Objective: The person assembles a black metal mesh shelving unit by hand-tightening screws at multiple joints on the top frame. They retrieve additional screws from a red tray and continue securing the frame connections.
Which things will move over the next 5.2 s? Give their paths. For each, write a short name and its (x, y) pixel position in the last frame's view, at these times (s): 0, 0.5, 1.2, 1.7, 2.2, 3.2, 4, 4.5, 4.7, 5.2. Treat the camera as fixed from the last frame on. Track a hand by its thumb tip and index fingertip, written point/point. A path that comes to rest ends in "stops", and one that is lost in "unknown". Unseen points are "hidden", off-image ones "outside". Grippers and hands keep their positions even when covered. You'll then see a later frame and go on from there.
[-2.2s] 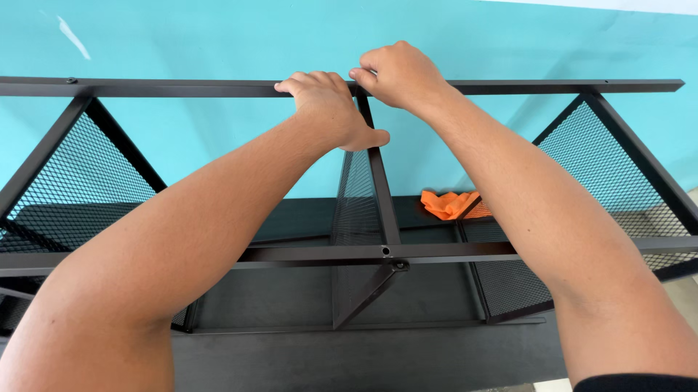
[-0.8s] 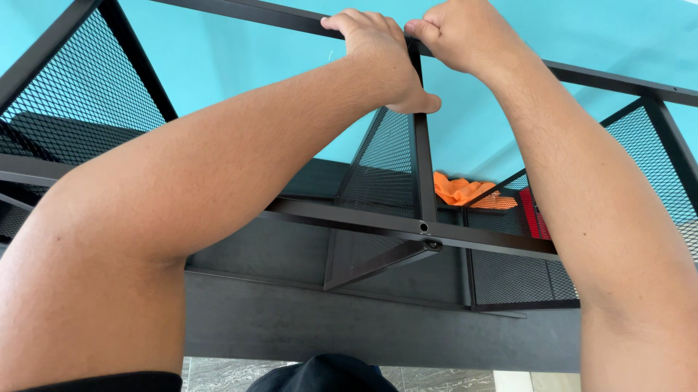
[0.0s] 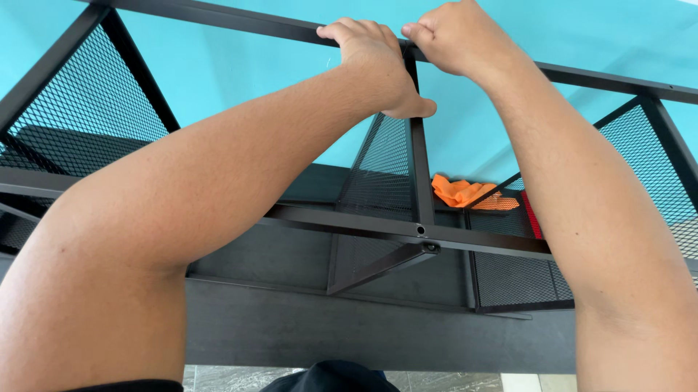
long black metal rail: (384, 45) (385, 43) (386, 47) (388, 50) (384, 51) (377, 61) (379, 63) (381, 61) stops
left hand: (426, 112)/(379, 47) (424, 113)/(379, 48) (421, 117)/(376, 53) (426, 123)/(377, 61) (384, 83)/(376, 47) (395, 100)/(388, 65) (378, 83)/(385, 64) (393, 70)/(398, 62) (390, 69)/(394, 66) (391, 70)/(401, 64)
right hand: (404, 28)/(427, 50) (411, 35)/(432, 59) (418, 44)/(421, 34) (420, 31)/(423, 25) (416, 45)/(426, 35) (407, 56)/(409, 43) (410, 54)/(408, 53) (415, 53)/(410, 52) (410, 51)/(413, 51) (416, 57)/(410, 57)

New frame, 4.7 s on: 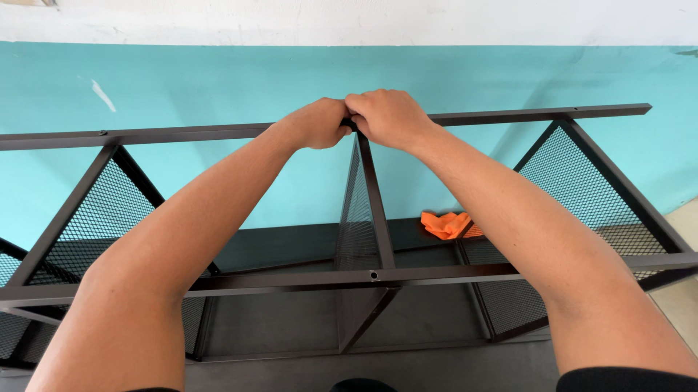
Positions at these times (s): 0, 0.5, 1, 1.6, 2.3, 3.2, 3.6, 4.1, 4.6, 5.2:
right hand: (355, 116)/(358, 116) (361, 120)/(357, 120) (360, 121)/(357, 118) (360, 122)/(355, 119) (360, 164)/(376, 161) (351, 163)/(367, 162) (347, 161)/(365, 162) (350, 162)/(367, 161) (386, 136)/(359, 116) (365, 120)/(362, 122)

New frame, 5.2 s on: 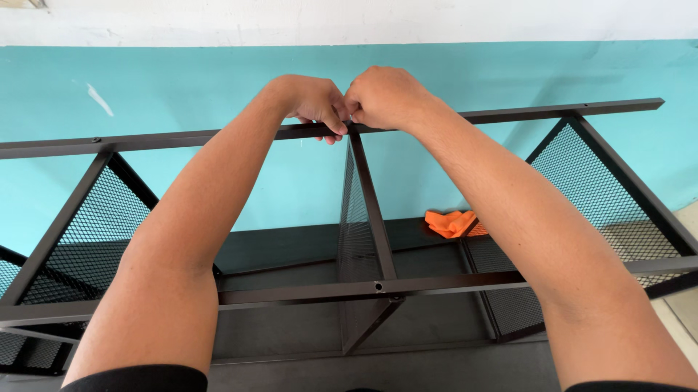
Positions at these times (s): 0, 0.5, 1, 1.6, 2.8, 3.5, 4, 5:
left hand: (343, 133)/(343, 130) (341, 133)/(351, 122) (347, 139)/(360, 128) (349, 126)/(354, 132) (351, 127)/(352, 136) (344, 123)/(351, 137) stops
right hand: (361, 116)/(358, 118) (344, 117)/(362, 127) (343, 111)/(372, 125) (344, 113)/(369, 125) (356, 120)/(357, 117) (345, 119)/(353, 120) (352, 117)/(360, 124) (358, 115)/(358, 119)

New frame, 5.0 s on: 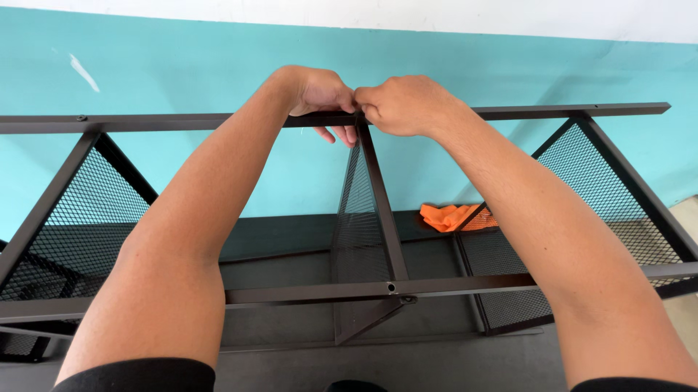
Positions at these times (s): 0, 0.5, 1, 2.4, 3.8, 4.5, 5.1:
silver hex key: hidden hidden hidden (387, 88) (370, 92) (364, 98) (364, 100)
left hand: (353, 112)/(360, 128) (353, 107)/(365, 121) (352, 108)/(362, 123) (348, 108)/(365, 115) (363, 105)/(354, 130) (352, 108)/(361, 123) (353, 110)/(362, 122)
right hand: (369, 106)/(368, 110) (357, 110)/(374, 119) (359, 108)/(370, 116) (397, 84)/(379, 87) (379, 84)/(372, 83) (371, 89)/(366, 93) (372, 85)/(370, 88)

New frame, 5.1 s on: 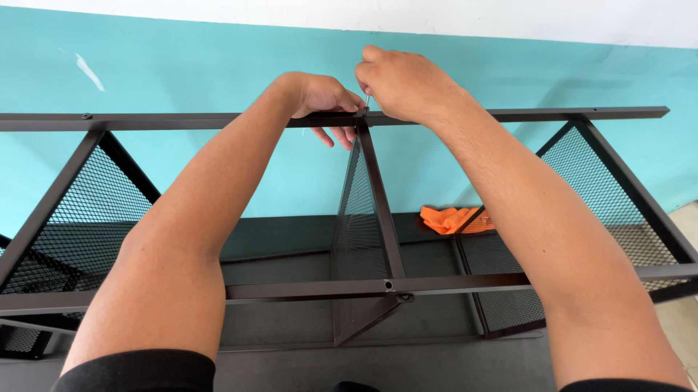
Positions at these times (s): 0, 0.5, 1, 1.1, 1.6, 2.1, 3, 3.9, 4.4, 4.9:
silver hex key: (368, 100) (370, 100) (371, 89) (369, 88) (369, 85) (367, 88) (370, 90) (373, 97) stops
left hand: (356, 110)/(365, 123) (358, 110)/(365, 124) (358, 113)/(366, 113) (361, 112)/(368, 111) (367, 117)/(356, 105) (365, 114)/(363, 103) (351, 127)/(355, 117) (355, 128)/(360, 118) (359, 121)/(351, 128) (363, 117)/(361, 129)
right hand: (377, 86)/(374, 89) (384, 93)/(376, 91) (369, 94)/(378, 96) (368, 95)/(379, 98) (365, 95)/(380, 95) (366, 85)/(366, 81) (364, 100)/(364, 93) (378, 99)/(372, 100) (372, 110)/(372, 105) (374, 109)/(373, 105)

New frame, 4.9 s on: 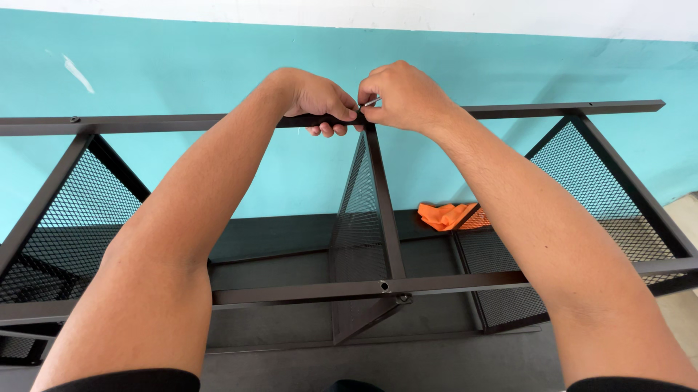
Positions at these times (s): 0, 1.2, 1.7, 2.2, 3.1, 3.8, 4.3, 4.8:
silver hex key: (371, 102) (381, 76) (399, 125) hidden hidden hidden hidden hidden
left hand: (357, 119)/(356, 131) (354, 115)/(352, 131) (363, 102)/(345, 132) (334, 137)/(356, 125) (368, 150)/(349, 134) (367, 157)/(343, 122) (343, 144)/(354, 100) (368, 148)/(344, 124)
right hand: (368, 111)/(367, 107) (375, 80)/(368, 68) (393, 136)/(386, 103) (397, 124)/(376, 112) (391, 118)/(370, 115) (393, 115)/(377, 111) (393, 114)/(374, 106) (387, 113)/(376, 109)

